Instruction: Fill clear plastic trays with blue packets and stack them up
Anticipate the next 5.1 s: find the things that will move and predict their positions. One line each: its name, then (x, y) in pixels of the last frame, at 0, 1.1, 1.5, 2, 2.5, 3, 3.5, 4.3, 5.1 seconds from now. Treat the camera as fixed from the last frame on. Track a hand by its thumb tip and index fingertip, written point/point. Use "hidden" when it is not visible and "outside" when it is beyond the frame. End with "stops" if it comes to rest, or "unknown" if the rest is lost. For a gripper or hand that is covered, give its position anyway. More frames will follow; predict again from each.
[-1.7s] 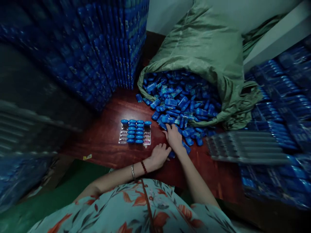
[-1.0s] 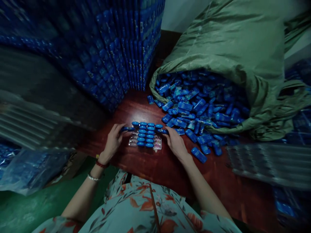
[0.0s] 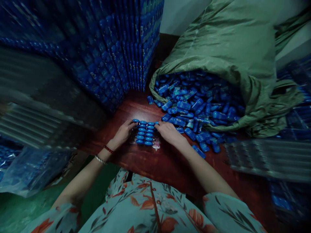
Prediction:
blue packet: hidden hidden (122, 122) (133, 130) (133, 127) stops
blue packet: hidden (178, 143) (174, 143) (158, 134) (156, 132) (168, 143) stops
blue packet: hidden hidden hidden hidden hidden hidden (177, 153) (157, 136) (156, 133)
right hand: (159, 128)/(156, 130) (180, 147)/(181, 138) (175, 145)/(172, 138) (164, 138)/(159, 132) (158, 136)/(153, 132) (184, 136)/(177, 129) (177, 156)/(175, 149) (161, 139)/(157, 138) (160, 139)/(153, 131)

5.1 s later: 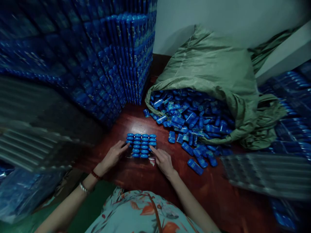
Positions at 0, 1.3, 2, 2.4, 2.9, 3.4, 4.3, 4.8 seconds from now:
clear plastic tray with blue packets: (141, 146) (152, 156) stops
blue packet: (128, 146) hidden (140, 156) stops
blue packet: (152, 148) (163, 164) stops
blue packet: (172, 137) (172, 137) (156, 135) (124, 163) (136, 163) (136, 156) stops
blue packet: hidden hidden (176, 150) (170, 173) (163, 168) (160, 166) stops
blue packet: hidden hidden hidden hidden hidden hidden (162, 122) (117, 156)
blue packet: hidden hidden hidden hidden hidden hidden (180, 164) (160, 174)
left hand: (124, 149)/(131, 145) (146, 147)/(148, 141) (154, 136)/(159, 130) (121, 163)/(121, 158) (131, 165)/(139, 161) (132, 163)/(139, 155) (158, 129)/(161, 127) (118, 160)/(115, 154)
right hand: (157, 154)/(150, 146) (174, 148)/(171, 140) (175, 153)/(175, 144) (174, 179)/(171, 172) (169, 172)/(160, 167) (166, 172)/(156, 164) (175, 165)/(178, 160) (165, 179)/(159, 172)

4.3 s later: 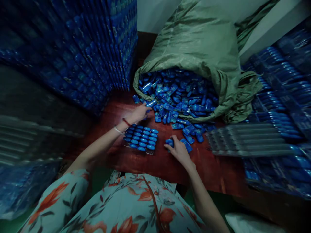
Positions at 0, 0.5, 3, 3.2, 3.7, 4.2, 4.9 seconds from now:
clear plastic tray with blue packets: (141, 138) (141, 138) outside outside outside outside hidden
blue packet: (150, 105) (107, 142) hidden hidden hidden hidden hidden
blue packet: (170, 142) (152, 153) hidden hidden hidden hidden hidden
left hand: (147, 112)/(150, 111) (109, 145)/(106, 140) outside outside (104, 50)/(96, 32) (109, 152)/(112, 145) (153, 144)/(160, 139)
right hand: (165, 144)/(168, 139) (156, 157)/(150, 151) outside outside outside (173, 132)/(171, 123) (222, 147)/(247, 141)

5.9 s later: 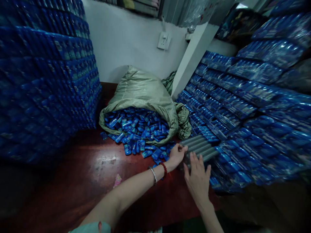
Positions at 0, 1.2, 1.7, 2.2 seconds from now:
empty clear plastic tray: (190, 146) (189, 147) (177, 155) (102, 171)
left hand: (186, 147)/(184, 151) (188, 148)/(183, 150) (172, 153)/(172, 155) (91, 191)/(99, 184)
right hand: (186, 165)/(191, 152) (187, 164)/(187, 154) (189, 162)/(188, 153) (165, 168)/(167, 157)

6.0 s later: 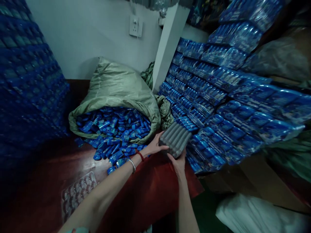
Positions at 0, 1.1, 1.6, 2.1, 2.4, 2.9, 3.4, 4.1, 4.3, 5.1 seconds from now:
left hand: (169, 148)/(165, 132) (147, 162)/(151, 154) (143, 136)/(145, 132) (140, 126)/(143, 125) (140, 126)/(143, 124) (135, 144)/(139, 140) (114, 192)/(123, 179) (135, 153)/(137, 150) (131, 153)/(135, 151) (131, 148)/(133, 147)

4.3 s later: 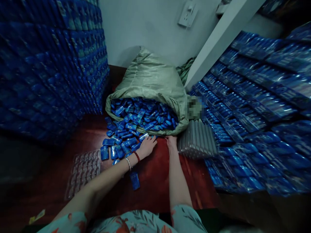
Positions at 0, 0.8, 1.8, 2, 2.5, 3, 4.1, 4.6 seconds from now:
empty clear plastic tray: (84, 173) (84, 173) (84, 173) (84, 173) (86, 172) (103, 172) (107, 182) (107, 186)
left hand: (153, 144)/(155, 143) (153, 140)/(154, 139) (161, 144)/(163, 137) (152, 147)/(156, 143) (84, 172)/(83, 160) (103, 181)/(94, 172) (106, 194)/(107, 181) (107, 153)/(105, 147)
right hand: (167, 130)/(167, 130) (167, 131)/(166, 130) (179, 124)/(180, 124) (173, 132)/(177, 131) (141, 168)/(146, 155) (131, 149)/(131, 142) (120, 157)/(118, 159) (135, 157)/(133, 156)

